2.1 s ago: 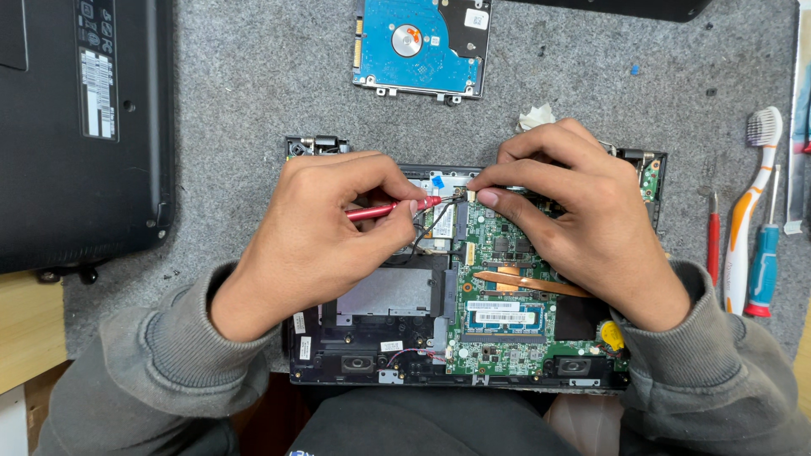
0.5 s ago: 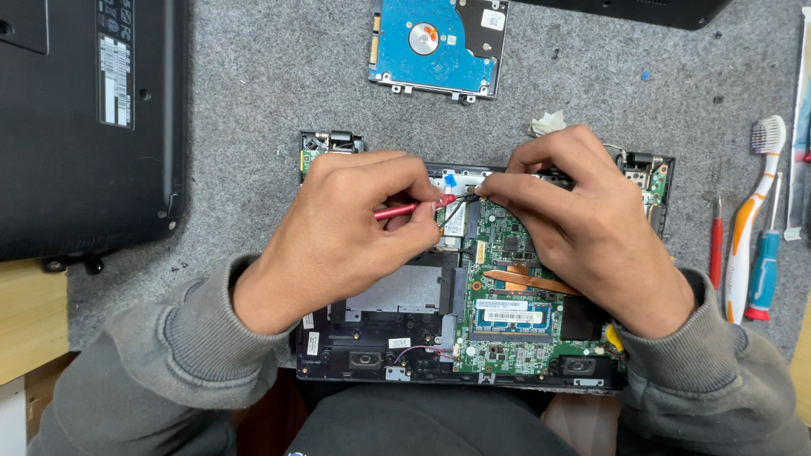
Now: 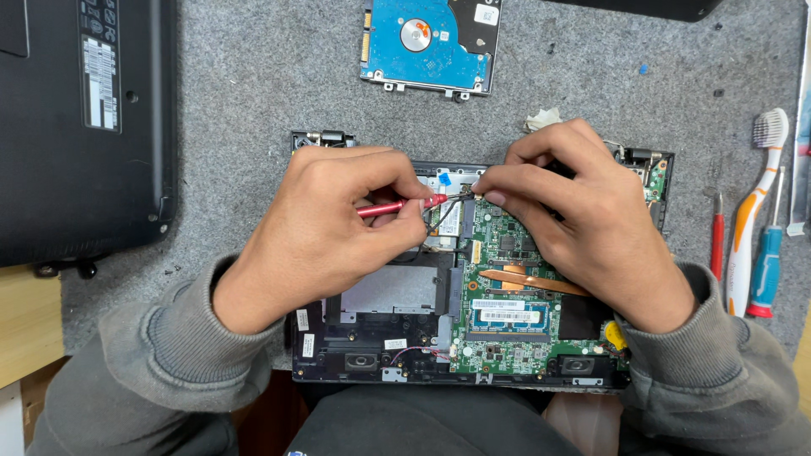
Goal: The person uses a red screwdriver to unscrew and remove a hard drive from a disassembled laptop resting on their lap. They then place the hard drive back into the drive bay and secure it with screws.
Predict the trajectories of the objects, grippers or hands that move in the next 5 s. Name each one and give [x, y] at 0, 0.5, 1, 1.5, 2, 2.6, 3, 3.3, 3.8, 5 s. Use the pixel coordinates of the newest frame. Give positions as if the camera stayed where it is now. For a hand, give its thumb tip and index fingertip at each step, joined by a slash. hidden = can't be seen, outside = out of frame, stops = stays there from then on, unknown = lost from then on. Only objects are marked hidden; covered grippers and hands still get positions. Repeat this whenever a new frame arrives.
small red precision screwdriver: [403, 206] [403, 206] [406, 207] [371, 172] [377, 162] [421, 177] [396, 120] [396, 136] [396, 135] hidden
thin black and grey laptop wires: [438, 224] [435, 227] [436, 227] [411, 236] [407, 235] [396, 227] [389, 224] stops
left hand: [416, 203]/[413, 212] [416, 208]/[414, 214] [414, 207]/[415, 215] [382, 167]/[380, 175] [383, 158]/[385, 167] [415, 172]/[442, 180] [380, 121]/[403, 128] [383, 133]/[404, 138] [381, 131]/[403, 139] unknown
right hand: [496, 186]/[482, 182] [493, 187]/[482, 181] [487, 188]/[481, 178] [495, 189]/[473, 182] [498, 189]/[476, 180] [529, 188]/[482, 189] [633, 196]/[614, 194] [674, 322]/[667, 305] [641, 356]/[643, 329] [639, 351]/[608, 337]

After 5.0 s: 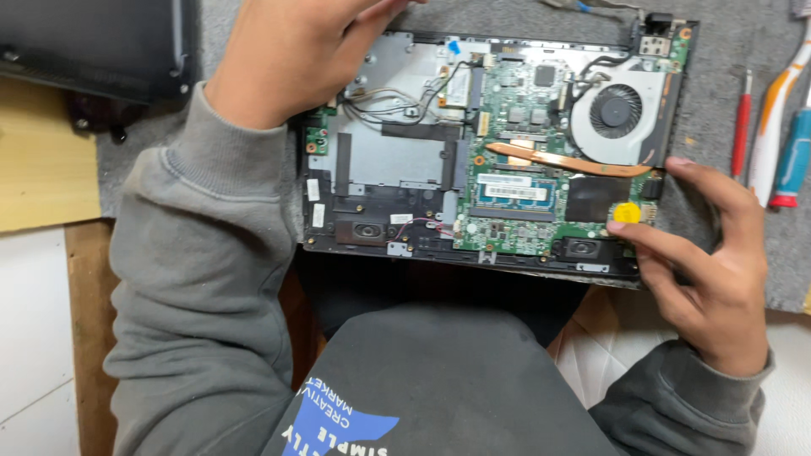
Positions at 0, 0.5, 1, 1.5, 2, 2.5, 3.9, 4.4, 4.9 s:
small red precision screwdriver: hidden hidden outside [376, 12] [383, 42] [389, 67] outside outside outside
thin black and grey laptop wires: [399, 101] [399, 101] [399, 101] [431, 101] [411, 91] [407, 104] [387, 100] [387, 101] [382, 91]
right hand: [650, 237]/[617, 224] [651, 238]/[623, 225] [580, 204]/[549, 186] [462, 64]/[442, 48] [467, 87]/[433, 56] [468, 86]/[430, 63] [443, 139]/[406, 86] [444, 136]/[409, 90] [457, 112]/[430, 81]

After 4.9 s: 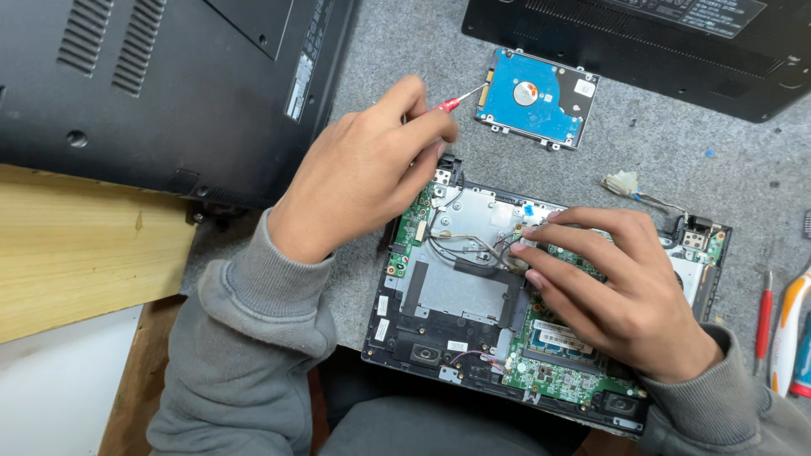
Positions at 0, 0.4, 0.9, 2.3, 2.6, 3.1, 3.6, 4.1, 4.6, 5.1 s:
small red precision screwdriver: [438, 111] [438, 113] [454, 161] [443, 148] [497, 217] [488, 212] [464, 140] [460, 131] [459, 137] [454, 143]
grey display cable with taped connector: [640, 196] [640, 196] [640, 196] [640, 196] [640, 196] [640, 196] [635, 192] [678, 262] [702, 238] [666, 219]
left hand: [440, 142]/[438, 141] [451, 147]/[446, 139] [427, 175]/[443, 185] [439, 159]/[450, 171] [489, 224]/[525, 229] [477, 218]/[520, 230] [453, 149]/[488, 165] [447, 142]/[481, 161] [450, 142]/[480, 162] [449, 148]/[473, 164]
right hand: [533, 276]/[514, 247] [512, 291]/[498, 243] [515, 285]/[497, 244] [691, 206]/[649, 215] [673, 233]/[644, 220] [733, 252]/[715, 234] [648, 206]/[661, 208] [654, 239]/[647, 221] [689, 236]/[666, 207] [720, 223]/[681, 206]

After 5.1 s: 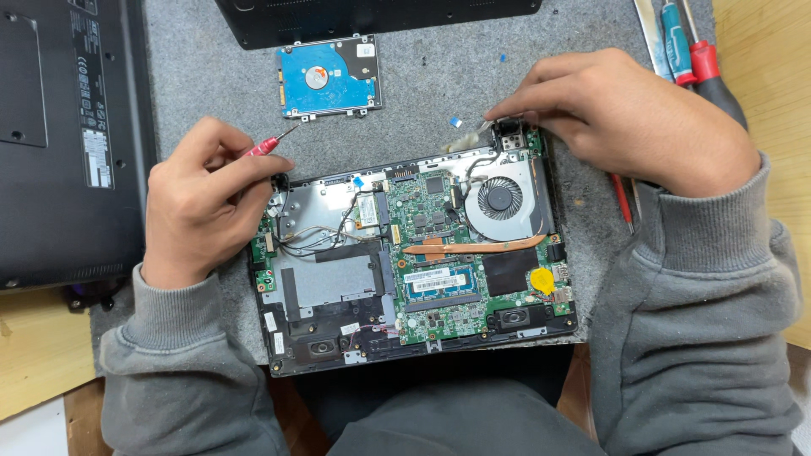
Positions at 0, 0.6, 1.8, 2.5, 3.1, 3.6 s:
small red precision screwdriver: [258, 151] [263, 160] [115, 203] [365, 158] [268, 86] [241, 68]
grey display cable with taped connector: [479, 136] [457, 142] [516, 119] [496, 164] [482, 155] [456, 145]
left hand: [260, 156]/[286, 162] [262, 164]/[290, 171] [145, 216]/[165, 215] [359, 179]/[349, 195] [276, 113]/[291, 106] [266, 108]/[263, 85]
right hand: [524, 119]/[490, 118] [490, 121]/[494, 121] [527, 101]/[526, 100] [520, 156]/[514, 144] [498, 133]/[489, 121] [407, 121]/[390, 94]

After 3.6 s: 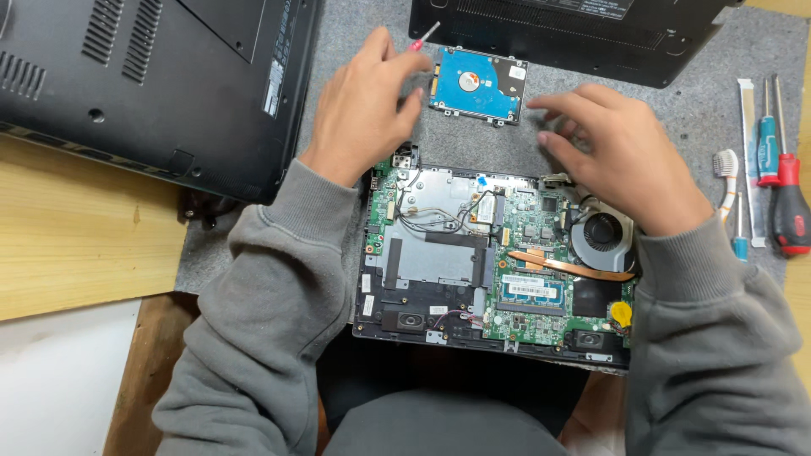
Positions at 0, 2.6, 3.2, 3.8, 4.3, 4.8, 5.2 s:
small red precision screwdriver: [414, 48] hidden [457, 55] [464, 183] [449, 164] [442, 50] [482, 100]
laptop hard drive in bracket: [478, 86] [488, 90] [495, 114] [546, 106] [584, 99] [501, 160] [504, 156]
thin black and grey laptop wires: [433, 217] [433, 217] [433, 217] [433, 217] [441, 213] [453, 221] [453, 221]
left hand: [420, 88]/[424, 69] [465, 92]/[435, 83] [468, 87]/[441, 102] [447, 258]/[432, 213] [449, 202]/[412, 191] [450, 104]/[474, 88] [503, 198]/[528, 90]
right hand: [541, 138]/[534, 111] [532, 100]/[535, 92] [547, 102]/[549, 99] unknown

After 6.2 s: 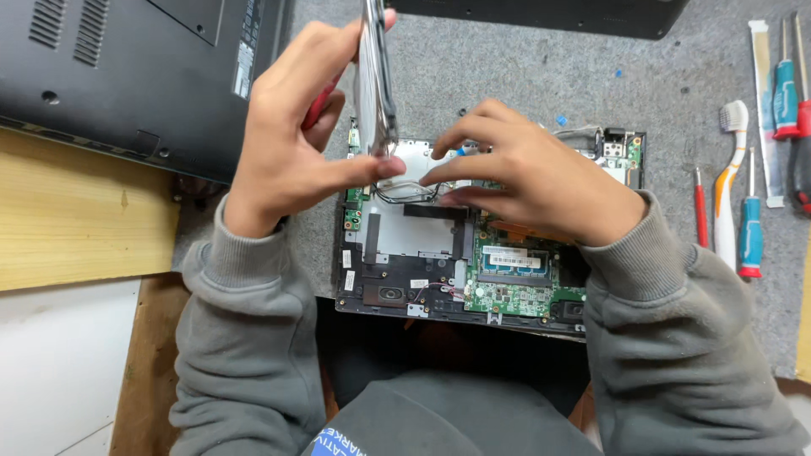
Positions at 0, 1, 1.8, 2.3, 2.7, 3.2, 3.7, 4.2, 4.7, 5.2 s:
small red precision screwdriver: [319, 104] [382, 219] [336, 187] [315, 182] [304, 186] [353, 229] [384, 228] [388, 224] stops
laptop hard drive in bracket: [376, 79] [409, 233] [374, 212] [356, 206] [347, 210] [385, 242] [413, 235] stops
thin black and grey laptop wires: [411, 190] [413, 189] [431, 190] [431, 190] [431, 191] [404, 189] [413, 188] [421, 186] stops
left hand: [408, 166]/[383, 21] [415, 270]/[408, 216] [383, 257]/[362, 192] [375, 253]/[344, 184] [363, 256]/[332, 185] [397, 283]/[381, 233] [421, 271]/[412, 225] [424, 273]/[416, 221] [427, 269]/[419, 219] [429, 267]/[417, 219]
right hand: [440, 206]/[427, 183] [425, 184]/[431, 177] [455, 220]/[460, 207] [449, 224]/[474, 227] [429, 160]/[438, 153] [453, 206]/[429, 191] [436, 174]/[447, 176] [437, 161]/[449, 158] [438, 161]/[457, 165] [437, 163]/[457, 165]

